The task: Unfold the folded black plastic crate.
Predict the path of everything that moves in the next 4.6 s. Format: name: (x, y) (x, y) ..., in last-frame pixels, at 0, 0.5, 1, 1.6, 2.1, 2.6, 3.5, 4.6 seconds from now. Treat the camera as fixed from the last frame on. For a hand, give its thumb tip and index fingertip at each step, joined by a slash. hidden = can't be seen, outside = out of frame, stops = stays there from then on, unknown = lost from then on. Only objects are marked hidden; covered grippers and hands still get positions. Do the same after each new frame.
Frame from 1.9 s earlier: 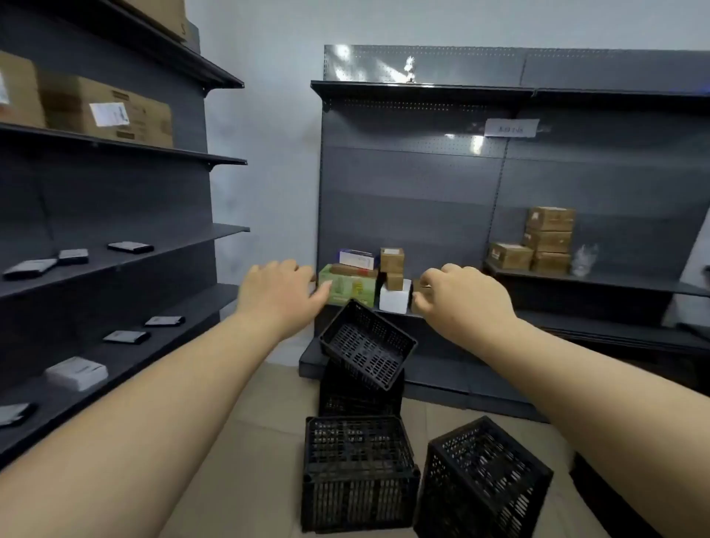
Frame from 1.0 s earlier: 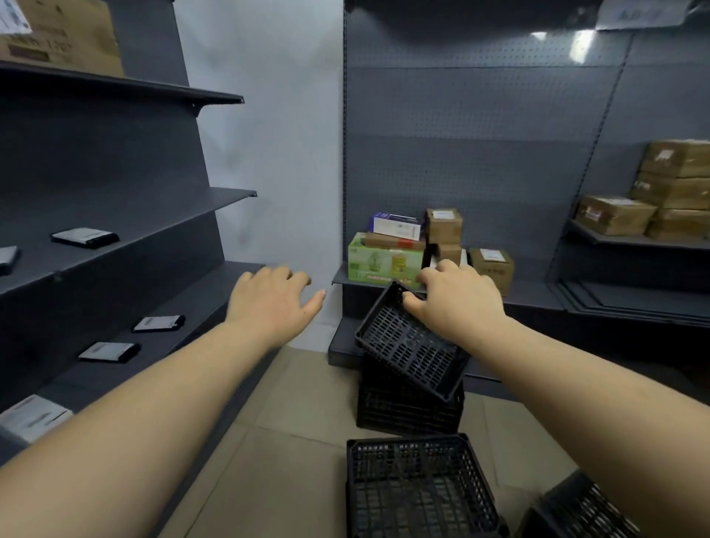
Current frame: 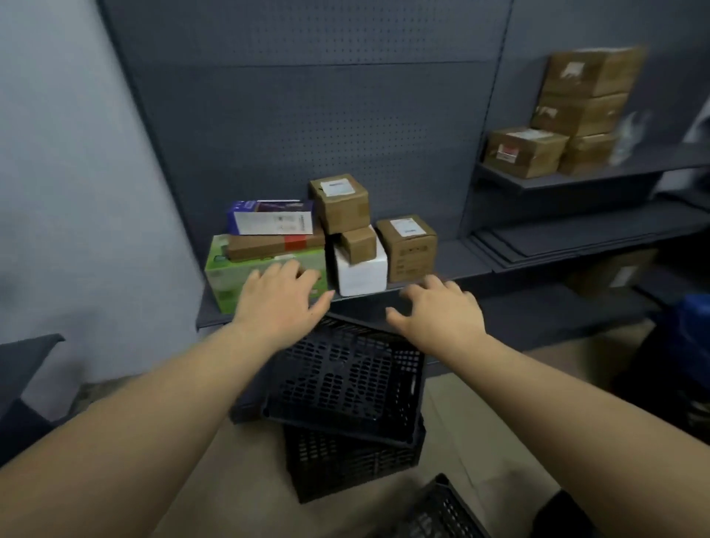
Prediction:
black plastic crate: (346, 377) (346, 377) (346, 377) (346, 377) (332, 382) (337, 383) (360, 394) outside
left hand: (331, 289)/(316, 275) (297, 245)/(301, 234) (301, 281)/(309, 269) (348, 315)/(356, 303) (353, 331)/(374, 325) (343, 323)/(372, 321) (342, 319)/(355, 306) (367, 465)/(379, 445)
right hand: (386, 304)/(403, 289) (333, 265)/(356, 255) (334, 305)/(358, 304) (354, 348)/(378, 348) (344, 399)/(369, 403) (348, 390)/(372, 390) (407, 459)/(437, 420) outside

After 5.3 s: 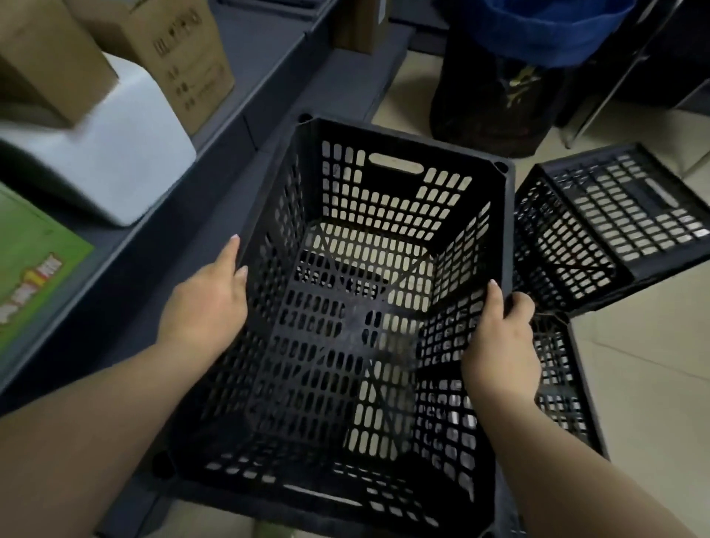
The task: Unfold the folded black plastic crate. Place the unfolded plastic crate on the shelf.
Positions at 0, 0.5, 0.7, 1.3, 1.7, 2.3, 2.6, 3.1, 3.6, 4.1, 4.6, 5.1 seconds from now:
black plastic crate: (349, 333) (281, 335) (277, 336) (273, 345) (338, 367) stops
black plastic crate: (560, 383) (560, 383) (560, 383) (560, 383) (560, 383) (560, 383) (560, 383) (560, 383) (560, 383) (548, 445) (502, 433) (521, 483)
left hand: (242, 264)/(230, 229) (188, 267)/(184, 239) (182, 272)/(180, 245) (186, 290)/(174, 257) (258, 312)/(250, 282) (423, 349)/(406, 321) (543, 369)/(512, 340) (568, 426)/(537, 391) (658, 530)/(610, 500) outside/(545, 526) (528, 508)/(479, 498) outside
right hand: (492, 353)/(504, 283) (384, 366)/(401, 306) (371, 364)/(386, 303) (357, 363)/(373, 314) (336, 392)/(351, 361) (547, 432)/(551, 406) (643, 409)/(639, 383) (655, 428)/(640, 397) outside/(700, 450) outside/(604, 496) (588, 496)/(572, 462) outside

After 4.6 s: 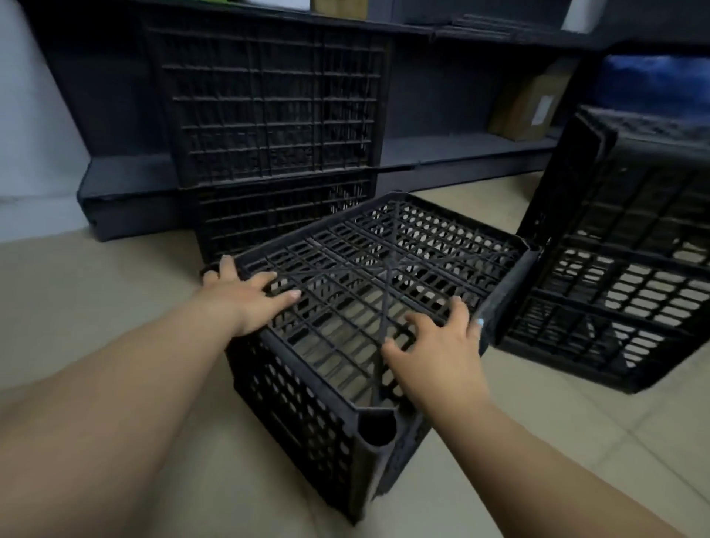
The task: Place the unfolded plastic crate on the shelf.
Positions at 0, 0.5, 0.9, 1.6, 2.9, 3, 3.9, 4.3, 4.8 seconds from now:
black plastic crate: (372, 327) (337, 343) (350, 327) (354, 317) (295, 295) (302, 302) (427, 320) (451, 404) (517, 394)
left hand: (302, 288)/(272, 271) (259, 336)/(223, 328) (279, 390)/(250, 370) (253, 335)/(231, 333) (241, 102)/(218, 82) (356, 85)/(325, 68) (407, 14)/(373, 29) (386, 266)/(323, 221) (476, 302)/(402, 269)
right hand: (385, 333)/(405, 314) (335, 448)/(341, 396) (300, 449)/(323, 395) (359, 370)/(369, 339) (482, 198)/(511, 163) (489, 198)/(523, 161) (699, 177)/(547, 169) outside outside/(625, 424)

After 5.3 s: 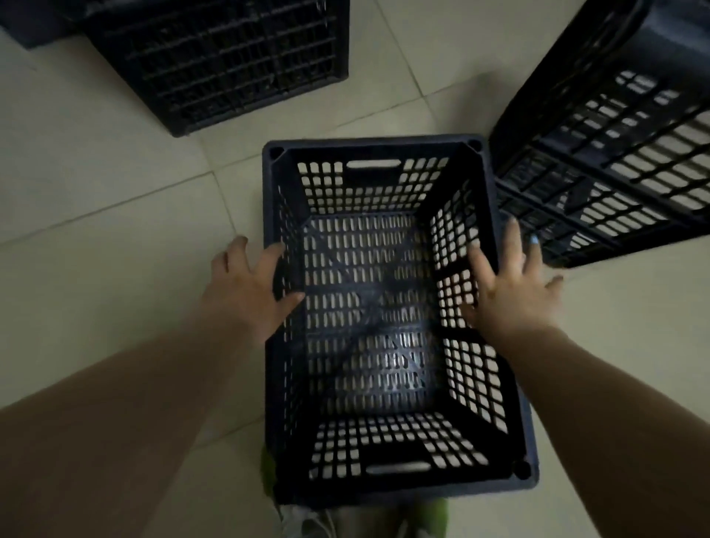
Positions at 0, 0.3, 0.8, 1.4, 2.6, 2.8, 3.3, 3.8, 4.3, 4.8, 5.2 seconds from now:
black plastic crate: (388, 316) (386, 314) (339, 276) hidden hidden hidden outside outside outside outside outside
left hand: (302, 288)/(277, 238) (289, 315)/(275, 251) (76, 316)/outside unknown
right hand: (461, 299)/(475, 240) (500, 313)/(479, 259) outside/(621, 95) unknown

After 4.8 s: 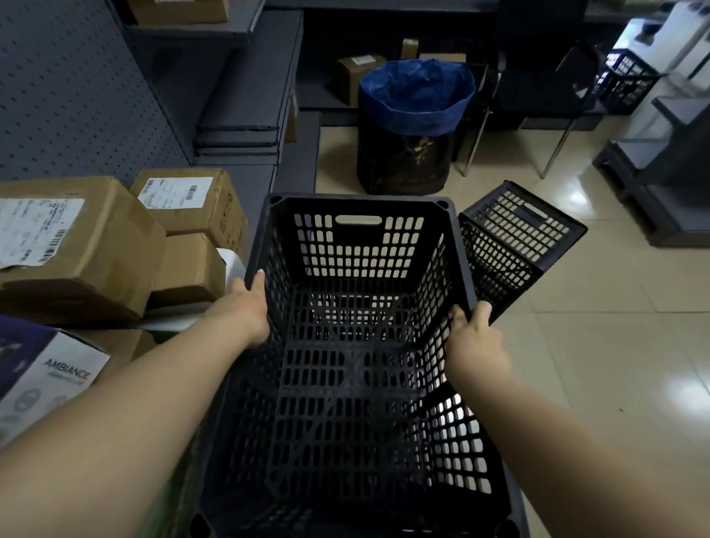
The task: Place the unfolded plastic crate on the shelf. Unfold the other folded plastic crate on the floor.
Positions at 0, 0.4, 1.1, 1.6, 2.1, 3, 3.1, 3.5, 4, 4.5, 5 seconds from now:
black plastic crate: (355, 366) (351, 363) (339, 298) stops
left hand: (247, 321)/(260, 264) (241, 328)/(261, 266) (367, 307)/(375, 261) (657, 257)/(627, 237) outside/(694, 152) (640, 125)/(615, 124) (620, 137)/(594, 136) (553, 163)/(527, 165) (530, 204)/(507, 204) (535, 207)/(514, 208) (551, 222)/(519, 237)
right hand: (460, 312)/(473, 313) (461, 322)/(476, 327) (480, 338)/(493, 301) outside outside (681, 105)/(672, 107) (655, 109)/(648, 112) (572, 144)/(566, 142) (534, 198)/(516, 182) (531, 204)/(511, 194) (523, 217)/(508, 207)

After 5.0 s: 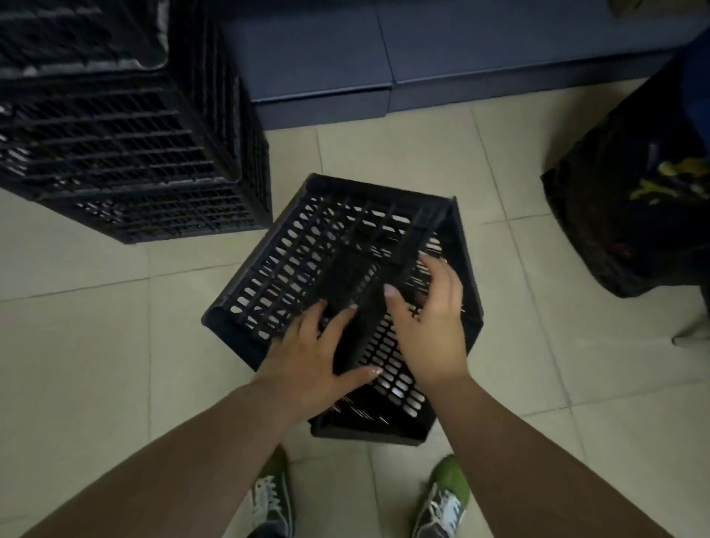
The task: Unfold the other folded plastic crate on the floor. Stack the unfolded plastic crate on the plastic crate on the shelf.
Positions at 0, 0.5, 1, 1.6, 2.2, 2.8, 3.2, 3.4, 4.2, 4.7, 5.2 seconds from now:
black plastic crate: (349, 300) (335, 289) (335, 331) (344, 354) (344, 354) (327, 346) (339, 345) (345, 343) hidden hidden hidden
left hand: (381, 366)/(352, 300) (244, 283)/(247, 237) (223, 365)/(215, 370) (299, 326)/(293, 290) (320, 302)/(336, 262) (320, 286)/(332, 260) (324, 274)/(355, 258) (321, 269)/(356, 241) unknown
right hand: (389, 290)/(417, 252) (363, 342)/(386, 316) (361, 366)/(376, 337) (363, 350)/(386, 328) (382, 376)/(420, 374) (346, 400)/(378, 404) (361, 432)/(402, 409) (391, 436)/(436, 408) unknown

